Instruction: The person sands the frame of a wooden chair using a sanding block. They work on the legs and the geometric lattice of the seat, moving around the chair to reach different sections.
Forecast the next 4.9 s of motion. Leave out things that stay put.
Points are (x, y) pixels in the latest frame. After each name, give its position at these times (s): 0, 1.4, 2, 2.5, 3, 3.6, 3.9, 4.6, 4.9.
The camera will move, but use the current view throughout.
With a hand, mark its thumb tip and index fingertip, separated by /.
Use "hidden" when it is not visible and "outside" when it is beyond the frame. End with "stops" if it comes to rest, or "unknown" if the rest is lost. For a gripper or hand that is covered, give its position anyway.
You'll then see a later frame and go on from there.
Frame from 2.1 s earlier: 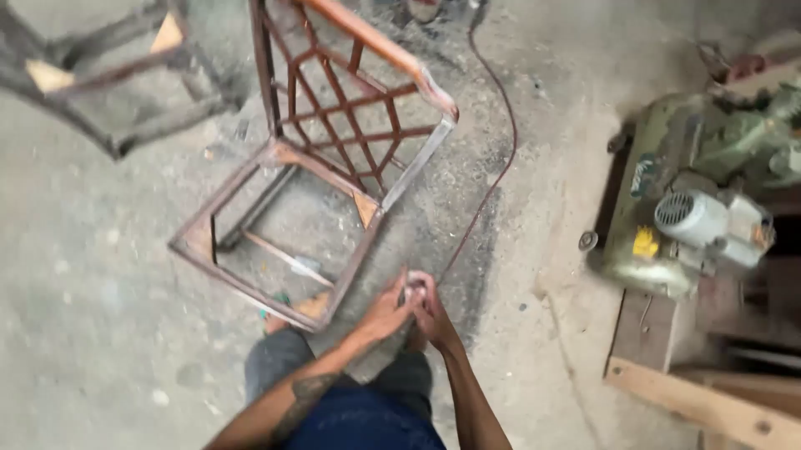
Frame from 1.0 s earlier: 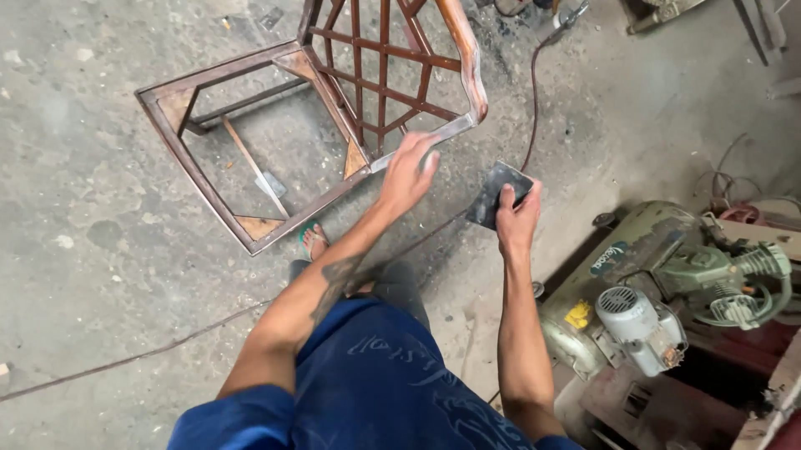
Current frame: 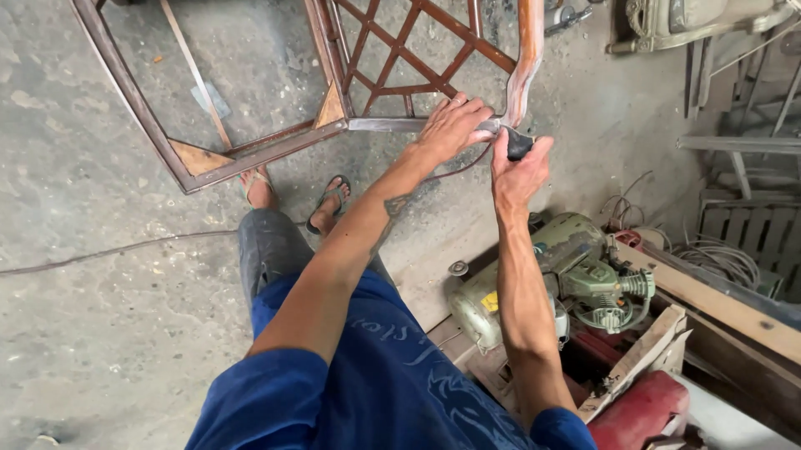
wooden chair frame with lattice back: (328, 48) (332, 53) (331, 63) (330, 51) stops
dark folded sandpaper pad: (517, 144) (521, 138) (522, 154) (522, 142) (522, 135) (525, 148) (523, 136) (528, 212) (506, 222)
left hand: (493, 135)/(486, 119) (496, 137)/(500, 113) (499, 137)/(498, 115) (497, 134)/(500, 115) (497, 132)/(501, 109) (501, 136)/(501, 112) (498, 131)/(502, 110) (508, 162)/(509, 121) (503, 164)/(505, 124)
right hand: (503, 131)/(529, 145) (502, 125)/(534, 133) (501, 139)/(538, 148) (504, 127)/(535, 138) (503, 120)/(535, 129) (500, 132)/(532, 142) (504, 121)/(536, 131) (519, 189)/(544, 204) (499, 201)/(517, 211)

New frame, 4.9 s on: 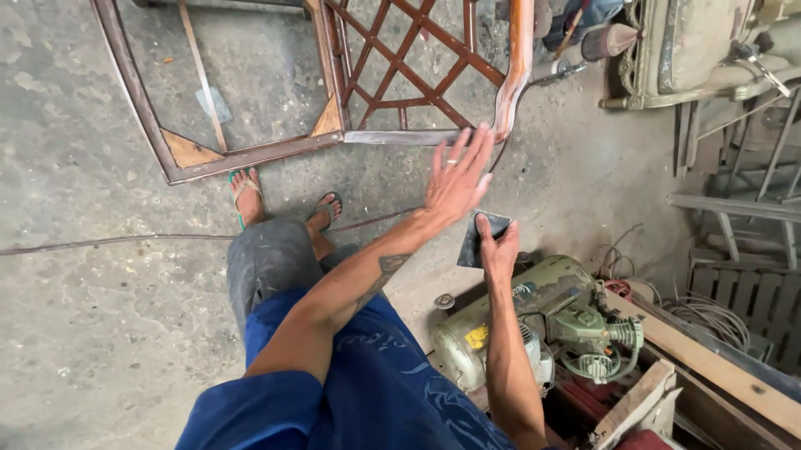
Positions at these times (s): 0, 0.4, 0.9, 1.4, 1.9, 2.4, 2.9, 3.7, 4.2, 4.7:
wooden chair frame with lattice back: (332, 63) (332, 63) (332, 63) (339, 71) (340, 70) (343, 73) (343, 74) (343, 70) (343, 70) (335, 66)
dark folded sandpaper pad: (483, 238) (471, 216) (459, 159) (466, 154) (463, 153) (461, 156) (443, 155) (417, 149) (506, 198) (519, 168)
left hand: (483, 176)/(486, 135) (466, 225)/(465, 188) (469, 177)/(468, 142) (450, 169)/(469, 138) (452, 175)/(478, 132) (456, 171)/(475, 137) (435, 177)/(452, 133) (426, 170)/(419, 130) (465, 179)/(470, 144) (484, 151)/(485, 135)
right hand: (477, 214)/(495, 228) (478, 202)/(485, 208) (548, 131)/(539, 128) (535, 51)/(514, 59) (533, 51)/(514, 47) (532, 54)/(515, 59) (533, 52)/(512, 51) (561, 78)/(567, 56) (530, 186)/(519, 189) (495, 147)/(529, 160)

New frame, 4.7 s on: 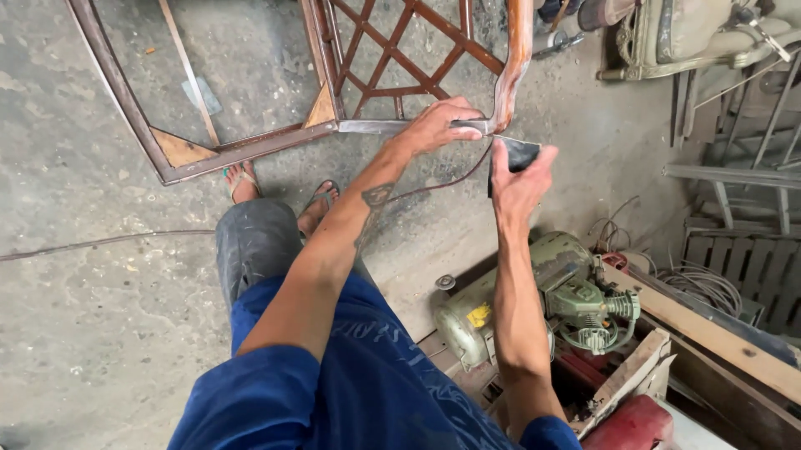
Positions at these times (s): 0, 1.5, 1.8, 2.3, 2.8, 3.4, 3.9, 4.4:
wooden chair frame with lattice back: (323, 55) (313, 45) (311, 34) (310, 36) (307, 39) (315, 38) (320, 16) (341, 35)
dark folded sandpaper pad: (517, 157) (502, 140) (504, 135) (498, 160) (502, 142) (508, 133) (468, 211) (483, 208)
left hand: (481, 139)/(482, 123) (479, 128)/(485, 114) (479, 126)/(487, 113) (477, 130)/(482, 114) (475, 127)/(481, 111) (474, 129)/(482, 114) (485, 146)/(482, 119) (522, 83)/(488, 94)
right hand: (493, 136)/(527, 149) (486, 126)/(518, 136) (489, 119)/(518, 132) (484, 145)/(515, 157) (486, 126)/(517, 137) (493, 117)/(528, 124) (472, 192)/(502, 198) (472, 195)/(495, 202)

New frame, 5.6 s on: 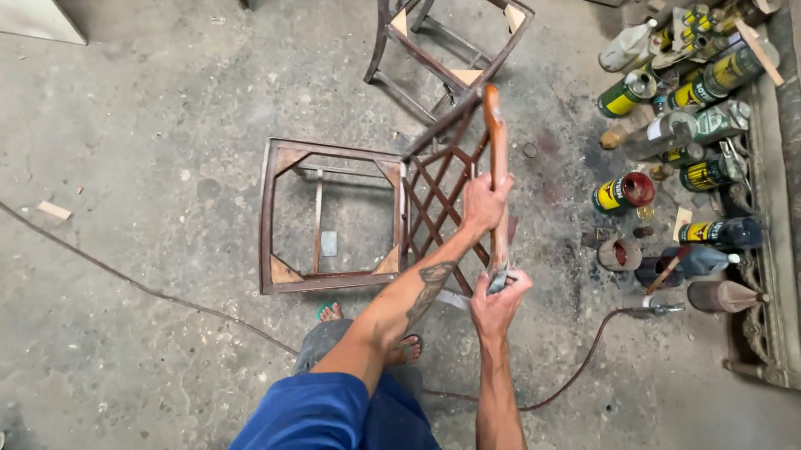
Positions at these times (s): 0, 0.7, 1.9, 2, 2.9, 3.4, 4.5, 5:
wooden chair frame with lattice back: (404, 215) (361, 139) (403, 77) (412, 75) (433, 90) (387, 89) (375, 101) (382, 93)
dark folded sandpaper pad: (499, 281) (451, 127) (520, 99) (532, 94) (606, 72) (548, 46) (501, 81) (530, 80)
left hand: (517, 180)/(508, 199) (416, 27)/(421, 57) outside/(484, 12) outside/(494, 11) (335, 152)/(318, 156) (290, 158)/(289, 172) (298, 142)/(298, 156) (335, 110)/(317, 120)
right hand: (486, 271)/(514, 270) (439, 128)/(457, 116) (506, 99)/(525, 88) (518, 96)/(537, 85) (591, 72)/(596, 68) (533, 46)/(537, 41) (492, 79)/(505, 75) (519, 75)/(528, 68)

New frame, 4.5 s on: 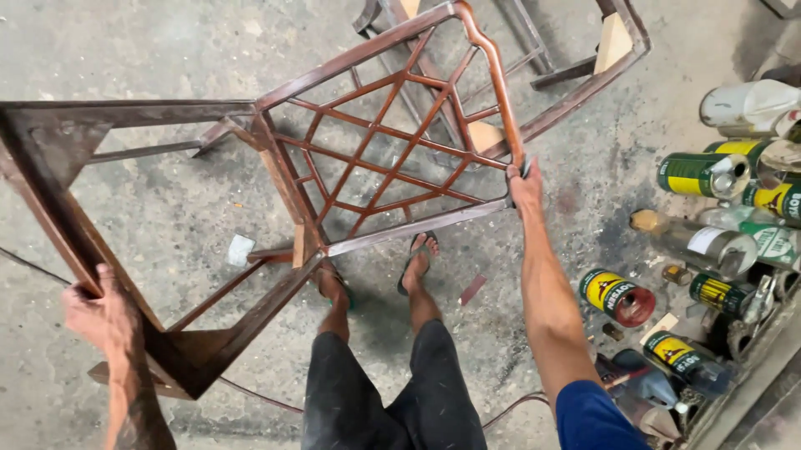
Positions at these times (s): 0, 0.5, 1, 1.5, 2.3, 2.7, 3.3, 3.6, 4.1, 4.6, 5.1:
wooden chair frame with lattice back: (288, 179) (305, 166) (305, 172) (309, 175) (304, 167) (299, 169) (299, 173) stops
dark folded sandpaper pad: (524, 169) (561, 201) (536, 227) (526, 204) (520, 178) (518, 172) (516, 167) (516, 168) (517, 174) (517, 173) (511, 141)
left hand: (100, 265)/(96, 291) (154, 262)/(130, 250) (452, 234)/(437, 214) (447, 224)/(429, 216) (445, 208)/(425, 200) stops
right hand: (511, 164)/(536, 156) (550, 186)/(571, 174) (529, 215)/(555, 201) (509, 200)/(533, 193) (503, 173)/(528, 167) (501, 169)/(523, 161) (501, 163)/(524, 152) (498, 164)/(523, 151) (500, 168)/(525, 155) (504, 168)/(525, 156) (496, 131)/(516, 124)

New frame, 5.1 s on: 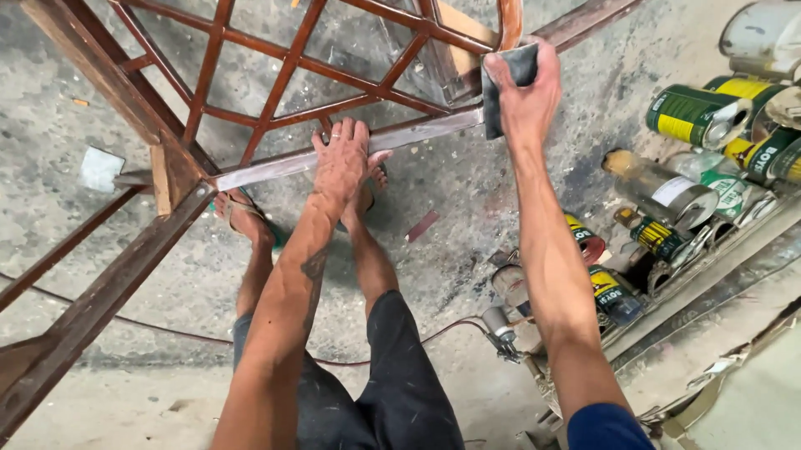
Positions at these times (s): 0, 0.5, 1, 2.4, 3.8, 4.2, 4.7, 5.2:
wooden chair frame with lattice back: (131, 90) (128, 84) (118, 80) (110, 67) (135, 107) stops
dark folded sandpaper pad: (511, 77) (511, 107) (519, 23) (518, 143) (491, 149) (485, 137) stops
left hand: (390, 152)/(359, 136) (391, 154)/(361, 137) (392, 150)/(361, 131) (383, 164)/(360, 137) outside outside stops
right hand: (491, 56)/(523, 45) (489, 90)/(524, 85) outside/(530, 7) (505, 123)/(534, 127) (470, 156)/(482, 139) (467, 147)/(473, 131) (466, 140)/(474, 123) (467, 143)/(472, 123)

